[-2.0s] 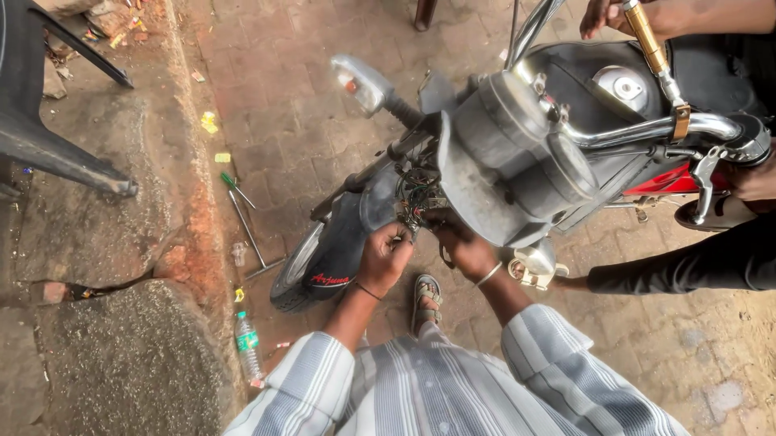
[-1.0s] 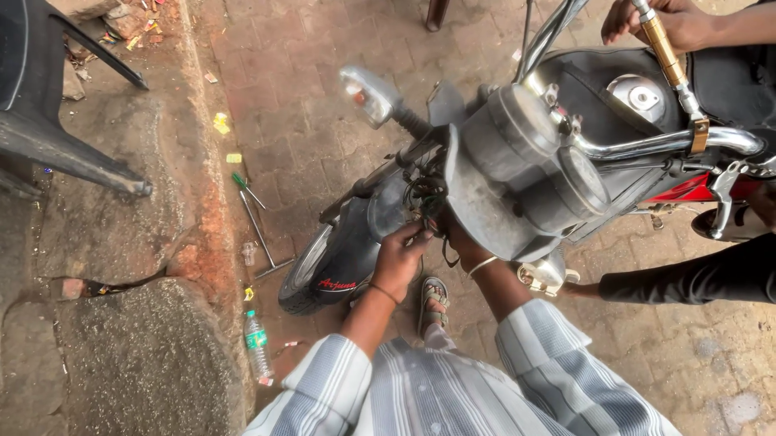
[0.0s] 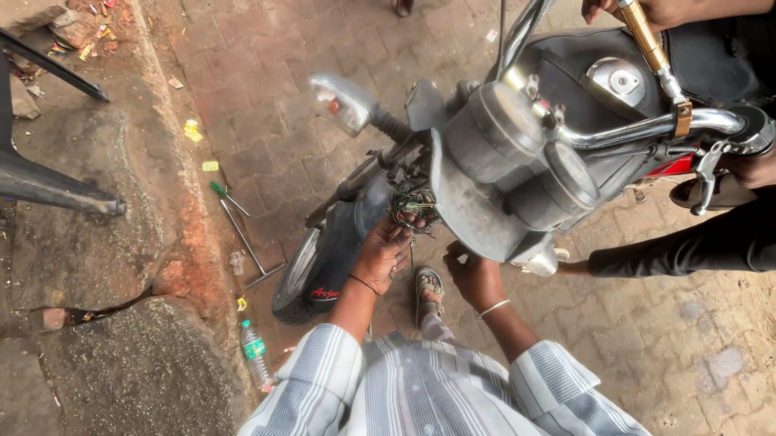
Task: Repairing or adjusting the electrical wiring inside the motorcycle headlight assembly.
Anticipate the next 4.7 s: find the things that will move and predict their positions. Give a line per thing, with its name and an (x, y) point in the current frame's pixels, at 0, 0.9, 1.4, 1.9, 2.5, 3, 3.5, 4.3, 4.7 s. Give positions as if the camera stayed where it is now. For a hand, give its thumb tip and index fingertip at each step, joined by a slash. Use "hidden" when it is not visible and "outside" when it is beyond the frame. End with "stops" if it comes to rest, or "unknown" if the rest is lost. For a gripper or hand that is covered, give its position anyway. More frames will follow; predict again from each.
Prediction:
left hand: (412, 234)/(413, 219) (415, 227)/(422, 225) (404, 214)/(408, 217) (393, 225)/(397, 234) (397, 241)/(385, 217) (400, 240)/(397, 235) (408, 272)/(401, 273) (323, 248)/(330, 251) (343, 237)/(346, 260)
right hand: (447, 258)/(451, 247) (463, 264)/(468, 269) (423, 256)/(432, 239) (418, 229)/(424, 214) (416, 242)/(407, 216) (417, 243)/(412, 217) (404, 238)/(400, 219) (402, 231)/(408, 231) (403, 235)/(399, 222)

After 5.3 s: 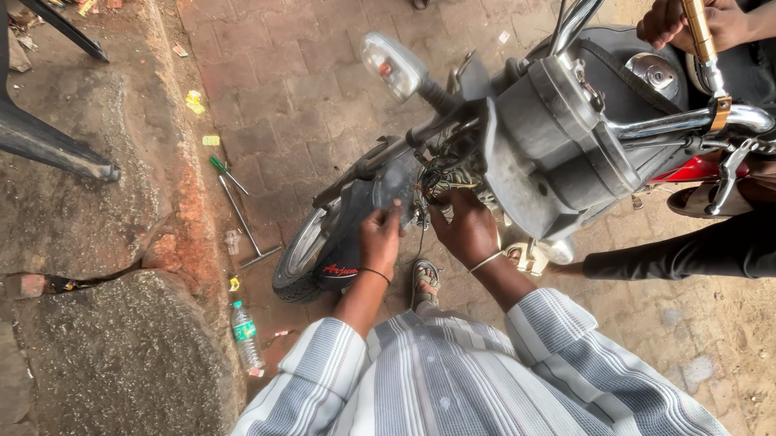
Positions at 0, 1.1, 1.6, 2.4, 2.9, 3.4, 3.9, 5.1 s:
left hand: (400, 202)/(398, 226) (421, 204)/(422, 212) (420, 200)/(419, 200) (429, 210)/(422, 207) (434, 209)/(426, 208) (441, 189)/(435, 194) (440, 213)/(444, 207) (452, 234)/(443, 226)
right hand: (429, 210)/(439, 197) (431, 217)/(429, 207) (436, 209)/(441, 203) (436, 206)/(434, 199) (438, 207)/(442, 205) (440, 195)/(442, 190) (448, 202)/(449, 196) (449, 228)/(446, 223)

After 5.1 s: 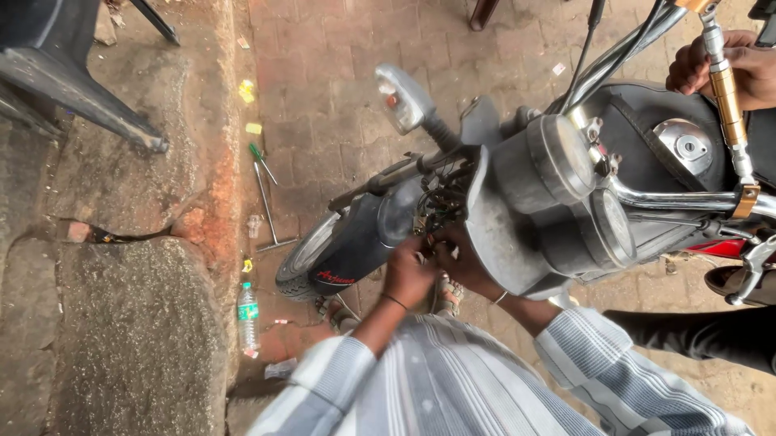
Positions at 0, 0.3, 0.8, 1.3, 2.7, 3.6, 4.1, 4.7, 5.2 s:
bundle of multicoloured electrical wires: (439, 212) (439, 205) (433, 205) (430, 209) (422, 211) (426, 218) (428, 216) (429, 224) (430, 216)
left hand: (437, 252)/(431, 243) (428, 240)/(430, 232) (419, 219)/(416, 223) (406, 215)/(411, 231) (405, 225)/(412, 237) (431, 251)/(423, 243) (426, 253)/(421, 242) (422, 246)/(422, 237) (418, 250)/(419, 243)
right hand: (440, 246)/(437, 241) (426, 252)/(431, 242) (420, 235)/(427, 230) (418, 239)/(422, 232) (433, 249)/(427, 238) (435, 254)/(432, 242) (436, 251)/(437, 237) (446, 250)/(447, 226) (447, 242)/(449, 223)

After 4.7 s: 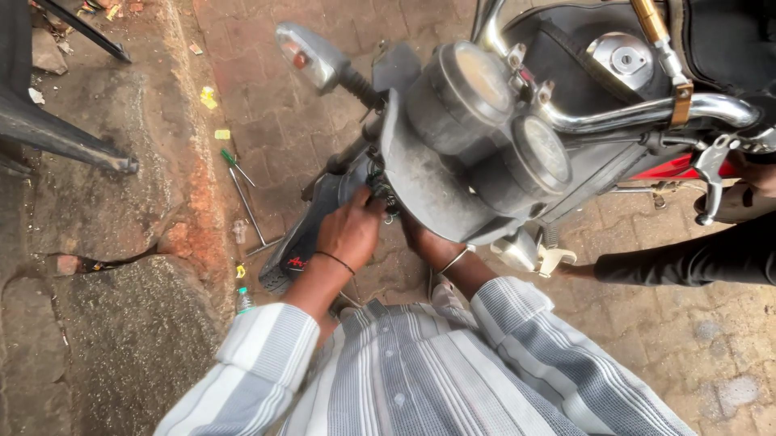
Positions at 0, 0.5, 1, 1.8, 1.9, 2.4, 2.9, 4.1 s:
bundle of multicoloured electrical wires: (383, 190) (383, 182) (379, 179) (377, 153) (381, 149) (385, 174) (390, 199) (384, 181)
left hand: (379, 213)/(378, 205) (376, 219)/(376, 211) (364, 216)/(368, 207) (393, 194)/(391, 190) (385, 189)/(384, 186) (394, 187)/(400, 177) (376, 184)/(385, 185) (374, 197)/(374, 192)
right hand: (408, 214)/(404, 189) (408, 206)/(407, 187) (422, 196)/(422, 173) (416, 196)/(415, 173) (412, 193)/(408, 166) (410, 191)/(415, 164) (417, 198)/(408, 173) (387, 212)/(385, 197)

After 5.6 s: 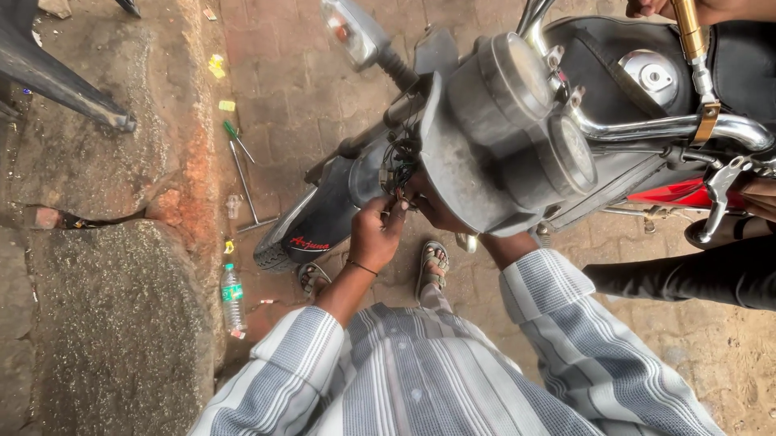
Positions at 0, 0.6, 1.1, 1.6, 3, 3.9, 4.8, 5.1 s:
right hand: (416, 194)/(416, 184) (416, 189)/(421, 168) (418, 199)/(416, 177) (412, 205)/(407, 193) (413, 186)/(409, 174) (426, 201)/(423, 188) (409, 194)/(406, 177) (401, 199)/(396, 187)

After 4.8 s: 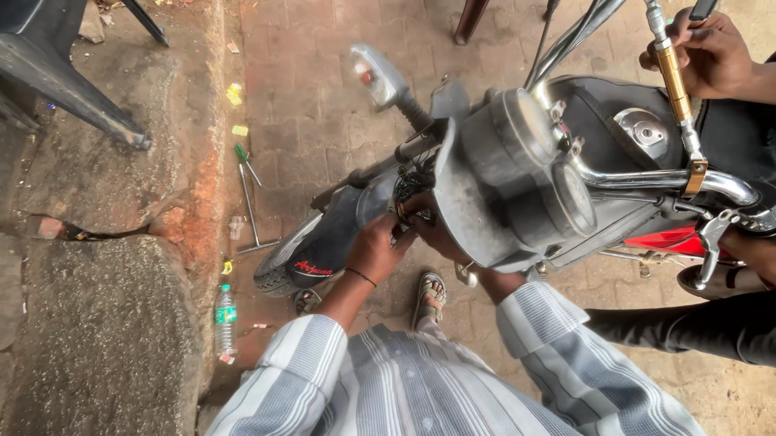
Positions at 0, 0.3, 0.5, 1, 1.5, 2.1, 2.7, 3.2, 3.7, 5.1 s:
bundle of multicoloured electrical wires: (412, 188) (410, 187) (410, 186) (399, 195) (399, 197) (398, 202) stops
left hand: (413, 232)/(399, 228) (409, 229)/(398, 229) (405, 232)/(397, 228) (409, 239)/(400, 230) (409, 242)/(401, 237) (407, 241)/(404, 241) (393, 236)/(401, 252) (387, 228)/(393, 253) (394, 231)/(398, 249) (417, 245)/(407, 241)
right hand: (413, 219)/(411, 203) (406, 223)/(402, 211) (408, 222)/(400, 205) (418, 221)/(412, 193) (417, 222)/(415, 183) (413, 229)/(413, 176) (406, 234)/(413, 175) (404, 232)/(415, 183) (405, 233)/(413, 192) (425, 220)/(428, 197)

